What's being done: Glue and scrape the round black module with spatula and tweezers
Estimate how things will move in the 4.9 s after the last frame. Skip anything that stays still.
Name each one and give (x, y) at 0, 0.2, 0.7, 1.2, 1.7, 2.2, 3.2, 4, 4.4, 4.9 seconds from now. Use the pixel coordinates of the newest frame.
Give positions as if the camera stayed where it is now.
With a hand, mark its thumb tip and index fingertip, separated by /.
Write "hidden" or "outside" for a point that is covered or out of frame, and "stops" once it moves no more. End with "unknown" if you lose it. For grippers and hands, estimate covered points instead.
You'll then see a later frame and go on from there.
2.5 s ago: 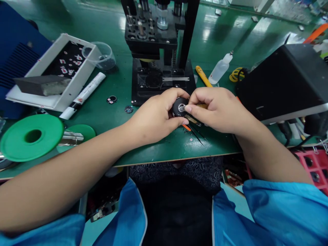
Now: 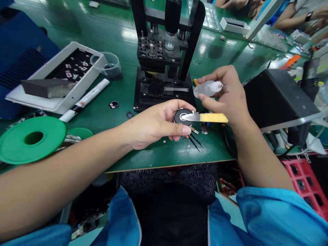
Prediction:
round black module: (183, 117) (183, 117) (183, 119) (184, 120) (184, 120) (183, 117) (177, 108) (175, 107) stops
yellow-handled metal spatula: (204, 118) (204, 117) (205, 120) (206, 121) (206, 121) (206, 117) (195, 107) (194, 108) stops
translucent glue bottle: (209, 89) (204, 93) (208, 89) (207, 90) (207, 87) (217, 80) (218, 83) stops
left hand: (200, 138)/(193, 114) (200, 140)/(193, 115) (201, 141)/(192, 117) (201, 142)/(190, 120) (200, 141)/(195, 117) (200, 136)/(192, 113) (195, 128)/(183, 103) (190, 123)/(181, 100) (190, 121)/(180, 102) (183, 119)/(179, 102)
right hand: (198, 98)/(207, 83) (192, 99)/(196, 91) (194, 93)/(187, 91) (187, 98)/(183, 87) (199, 93)/(195, 78) (204, 82)/(212, 77) (188, 115)/(181, 103) (186, 113)/(185, 113) stops

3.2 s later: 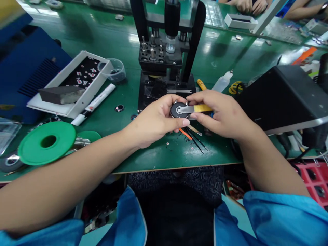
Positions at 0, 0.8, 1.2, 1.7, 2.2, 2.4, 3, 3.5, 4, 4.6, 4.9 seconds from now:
yellow-handled metal spatula: (198, 109) (196, 109) (196, 111) (195, 111) (196, 111) (196, 111) (197, 111) (200, 106) (204, 103) (199, 109) (200, 109)
left hand: (198, 130)/(186, 105) (193, 125)/(183, 102) (193, 123)/(182, 103) (186, 121)/(181, 103) (186, 122)/(182, 103) (187, 123)/(184, 104) (186, 125)/(185, 106) (187, 120)/(182, 102) (188, 122)/(182, 99) (189, 122)/(184, 97) (189, 122)/(184, 97)
right hand: (191, 117)/(184, 105) (188, 114)/(187, 114) (189, 114)/(187, 115) (188, 114)/(187, 114) (188, 115)/(187, 114) (187, 115)/(187, 115) (187, 116)/(188, 114) (193, 109)/(190, 106) (195, 107)/(194, 104) (191, 114)/(189, 113) (191, 114)/(189, 112)

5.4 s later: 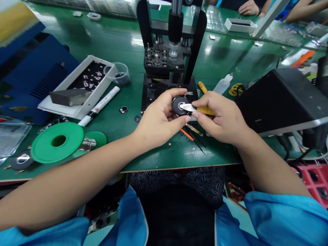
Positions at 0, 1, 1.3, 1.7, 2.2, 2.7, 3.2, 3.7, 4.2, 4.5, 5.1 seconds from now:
round black module: (180, 105) (183, 108) (184, 106) (180, 104) (178, 108) (180, 110) (180, 110) (181, 113) (182, 112) (183, 111) (182, 107)
yellow-handled metal spatula: (201, 109) (196, 113) (194, 114) (196, 106) (202, 113) (201, 114) (189, 115) (186, 116) (186, 116) (186, 115) (187, 112)
left hand: (192, 122)/(187, 93) (192, 123)/(190, 97) (194, 123)/(189, 96) (191, 122)/(183, 94) (189, 122)/(183, 99) (188, 122)/(186, 102) (184, 121)/(188, 101) (180, 121)/(186, 105) (181, 120)/(186, 104) (181, 118)/(185, 102) (179, 117)/(189, 97)
right hand: (193, 114)/(191, 113) (191, 114)/(176, 108) (193, 109)/(178, 103) (196, 110)/(191, 105) (190, 117)/(189, 108) (188, 118)/(190, 113) (188, 115)/(195, 122) (187, 116)/(193, 124) (185, 116)/(193, 124) (184, 115)/(192, 124) (180, 111)/(197, 111)

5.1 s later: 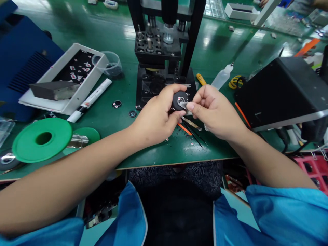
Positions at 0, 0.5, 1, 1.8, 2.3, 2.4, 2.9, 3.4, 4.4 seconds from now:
round black module: (180, 100) (181, 100) (182, 100) (182, 102) (182, 106) (184, 107) (186, 108) (180, 100) (177, 96)
yellow-handled metal spatula: (186, 105) (186, 105) (196, 106) (188, 106) (199, 108) (187, 109) hidden hidden (194, 97)
left hand: (177, 111)/(188, 90) (178, 112)/(187, 91) (178, 111)/(186, 90) (179, 113)/(188, 92) (177, 115)/(186, 96) (178, 116)/(187, 97) (178, 116)/(190, 98) (179, 113)/(187, 89) (191, 112)/(185, 85)
right hand: (178, 104)/(196, 104) (178, 100)/(196, 104) (178, 102)/(197, 103) (179, 105)/(196, 104) (184, 109)/(195, 108) (187, 109)/(194, 109) (175, 111)/(195, 110) (189, 101)/(203, 100) (185, 104)/(196, 98)

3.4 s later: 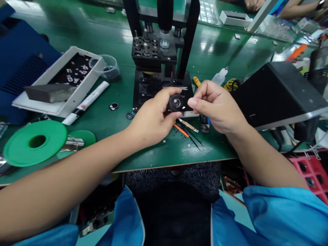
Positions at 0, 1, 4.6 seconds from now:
round black module: (177, 103) (174, 98) (198, 88)
left hand: (176, 115)/(183, 92) (187, 114)/(181, 88) (143, 162)/(139, 158)
right hand: (184, 104)/(198, 102) (181, 106)/(192, 101) (202, 82)/(206, 90)

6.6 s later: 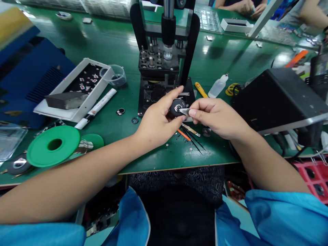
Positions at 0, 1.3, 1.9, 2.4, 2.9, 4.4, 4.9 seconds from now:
yellow-handled metal spatula: (187, 111) (184, 116) (184, 115) (184, 115) (184, 115) hidden (201, 113)
left hand: (182, 119)/(185, 88) (178, 119)/(186, 102) (179, 119)/(187, 103) (178, 120)/(186, 103) (178, 119)/(186, 102) (179, 117)/(187, 100) (183, 112)/(182, 90)
right hand: (180, 111)/(192, 119) (179, 116)/(191, 118) (181, 116)/(192, 119) (179, 116)/(192, 119) (183, 115)/(192, 119) (182, 99)/(197, 112) (176, 115)/(197, 116)

